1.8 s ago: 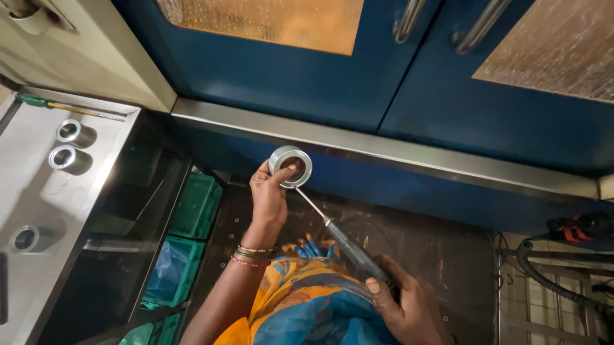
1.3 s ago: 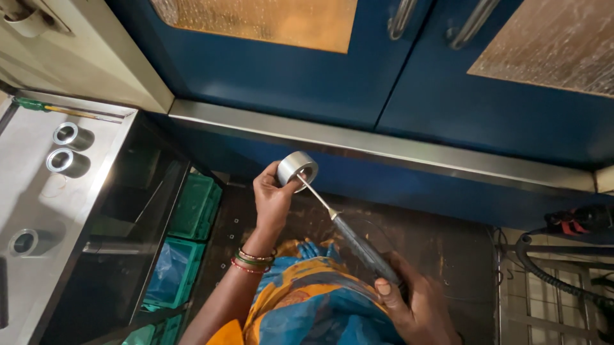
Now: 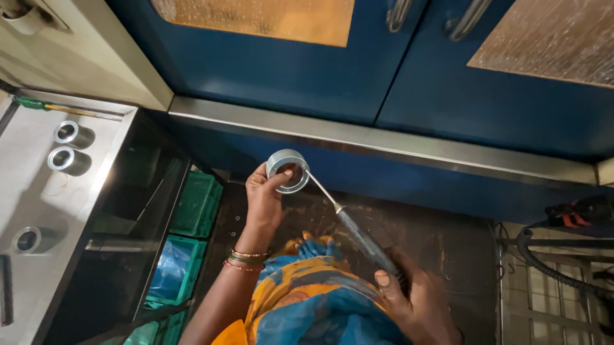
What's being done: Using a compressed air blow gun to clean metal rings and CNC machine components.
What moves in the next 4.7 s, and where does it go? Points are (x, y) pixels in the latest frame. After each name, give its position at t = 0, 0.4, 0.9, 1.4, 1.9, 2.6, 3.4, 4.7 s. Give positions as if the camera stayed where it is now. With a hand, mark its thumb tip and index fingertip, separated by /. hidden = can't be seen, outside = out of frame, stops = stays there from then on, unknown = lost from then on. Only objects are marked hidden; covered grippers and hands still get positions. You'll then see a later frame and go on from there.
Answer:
compressed air blow gun: (365, 241) (366, 240) (356, 248) (354, 247) (360, 247) (369, 241) (361, 245) (353, 236)
silver metal ring: (287, 171) (290, 172) (284, 164) (282, 163) (285, 162) (289, 162) (291, 157) (252, 195)
left hand: (288, 173)/(286, 161) (292, 174)/(289, 161) (287, 166)/(283, 156) (285, 164)/(279, 155) (289, 165)/(284, 154) (291, 165)/(288, 153) (295, 160)/(289, 151) (277, 169)/(286, 169)
right hand: (377, 269)/(380, 256) (378, 268)/(382, 263) (373, 272)/(377, 256) (374, 274)/(371, 265) (379, 277)/(386, 255) (386, 271)/(386, 251) (383, 274)/(384, 259) (380, 248)/(378, 265)

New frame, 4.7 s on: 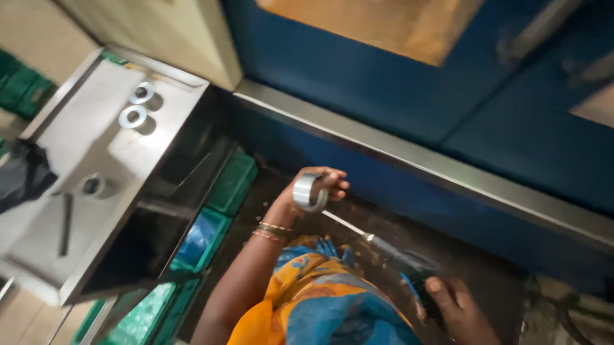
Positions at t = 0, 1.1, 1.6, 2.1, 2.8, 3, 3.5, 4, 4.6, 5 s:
compressed air blow gun: (399, 258) (324, 161) (345, 176) (357, 188) (383, 214) (396, 226) (420, 240) (425, 252) (425, 255) (412, 256)
silver metal ring: (310, 194) (89, 208) (83, 209) stops
silver metal ring: (134, 118) (134, 118) (145, 119) (136, 116) (330, 162) (341, 162) (366, 176) (372, 178) (369, 180) (361, 179)
left hand: (336, 172)/(343, 174) (87, 211)/(80, 217) (148, 119)/(141, 114) (150, 122)/(145, 118) (332, 169)/(330, 161) (345, 170)/(343, 160) (366, 181)/(364, 173) (370, 183)/(369, 174) (369, 180)/(368, 173) (360, 178)/(359, 171)
right hand: (429, 279)/(418, 294) (335, 166)/(324, 183) (352, 182)/(339, 196) unknown

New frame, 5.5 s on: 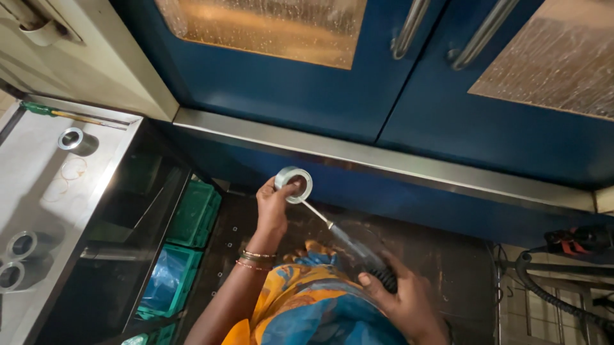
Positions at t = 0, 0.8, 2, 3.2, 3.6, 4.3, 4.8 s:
compressed air blow gun: (357, 248) (365, 244) (358, 246) (362, 237) (361, 247) (353, 252) (368, 242)
left hand: (299, 186)/(297, 178) (296, 183)/(294, 174) (292, 184)/(289, 176) (295, 180)/(293, 171) (287, 177)/(285, 169) stops

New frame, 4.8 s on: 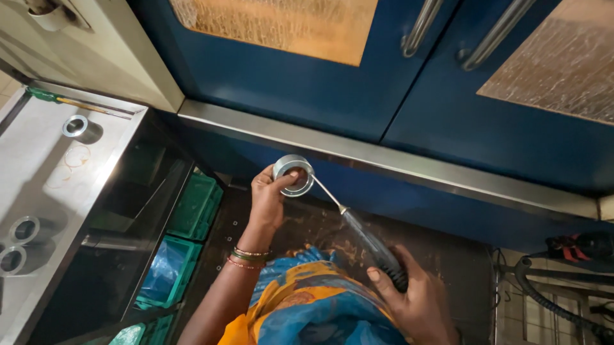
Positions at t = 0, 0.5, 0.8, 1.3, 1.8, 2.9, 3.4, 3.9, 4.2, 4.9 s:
compressed air blow gun: (370, 241) (355, 252) (367, 245) (356, 250) (361, 249) (372, 237) (361, 244) (368, 245) (361, 248) (375, 244)
silver metal ring: (293, 175) (291, 172) (296, 174) (291, 168) (290, 165) (298, 163) (297, 159) (294, 162) (295, 162) (296, 169)
left hand: (294, 175)/(293, 167) (295, 171)/(291, 163) (301, 179)/(297, 170) (292, 169)/(288, 162) (293, 165)/(289, 156) (300, 164)/(297, 155) (300, 159)/(295, 149) (299, 164)/(294, 155) (296, 163)/(292, 152) (299, 171)/(296, 158)
right hand: (369, 269)/(386, 249) (363, 278)/(376, 261) (371, 278)/(384, 252) (356, 278)/(370, 259) (365, 278)/(376, 259) (371, 263)/(388, 249) (365, 272)/(375, 257) (373, 276)/(386, 253) (367, 281)/(382, 253) (377, 274)/(399, 252)

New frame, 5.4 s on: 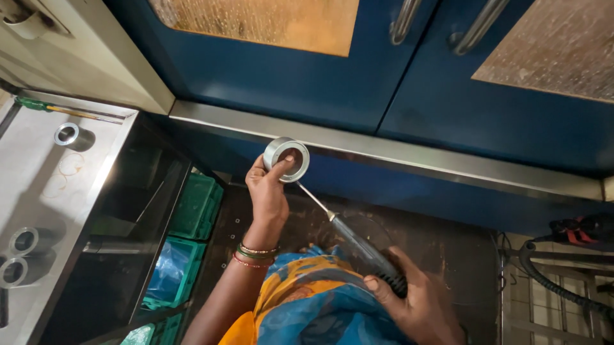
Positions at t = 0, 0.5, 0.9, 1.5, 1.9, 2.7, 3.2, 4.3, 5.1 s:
compressed air blow gun: (363, 246) (361, 246) (370, 244) (393, 250) (390, 252) (358, 244) (376, 246) (255, 164) (267, 170)
silver metal ring: (287, 159) (289, 159) (295, 160) (294, 170) (279, 199) (271, 200) (266, 192) (35, 298) (5, 300)
left hand: (290, 159)/(285, 150) (292, 159)/(287, 150) (301, 164)/(295, 154) (288, 161)/(293, 156) (297, 170)/(310, 168) (292, 174)/(303, 177) (279, 166)/(281, 163) (38, 294)/(52, 299) (34, 170)/(33, 171)
right hand: (369, 276)/(384, 252) (367, 274)/(379, 258) (382, 284)/(393, 253) (413, 289)/(419, 261) (409, 287)/(410, 268) (375, 280)/(383, 254) (396, 274)/(395, 267) (265, 165)/(268, 186) (275, 173)/(279, 188)

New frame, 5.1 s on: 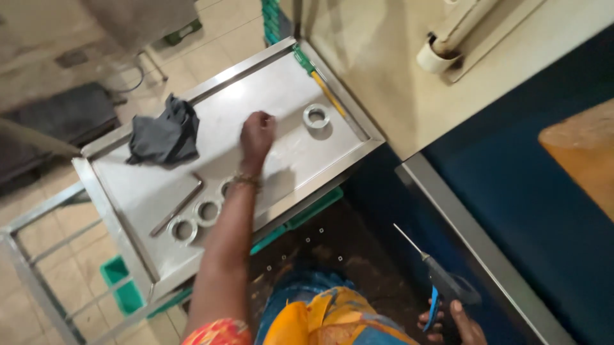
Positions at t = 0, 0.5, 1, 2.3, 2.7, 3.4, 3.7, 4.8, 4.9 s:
compressed air blow gun: (442, 280) (455, 327) outside outside outside outside outside outside outside
silver metal ring: (317, 117) (310, 125) (405, 244) outside outside outside outside stops
left hand: (265, 122)/(262, 121) (304, 119)/(291, 119) (397, 236)/(395, 232) outside/(500, 343) outside outside outside outside outside
right hand: (458, 301)/(436, 302) (462, 343)/(443, 339) outside outside outside outside outside outside outside

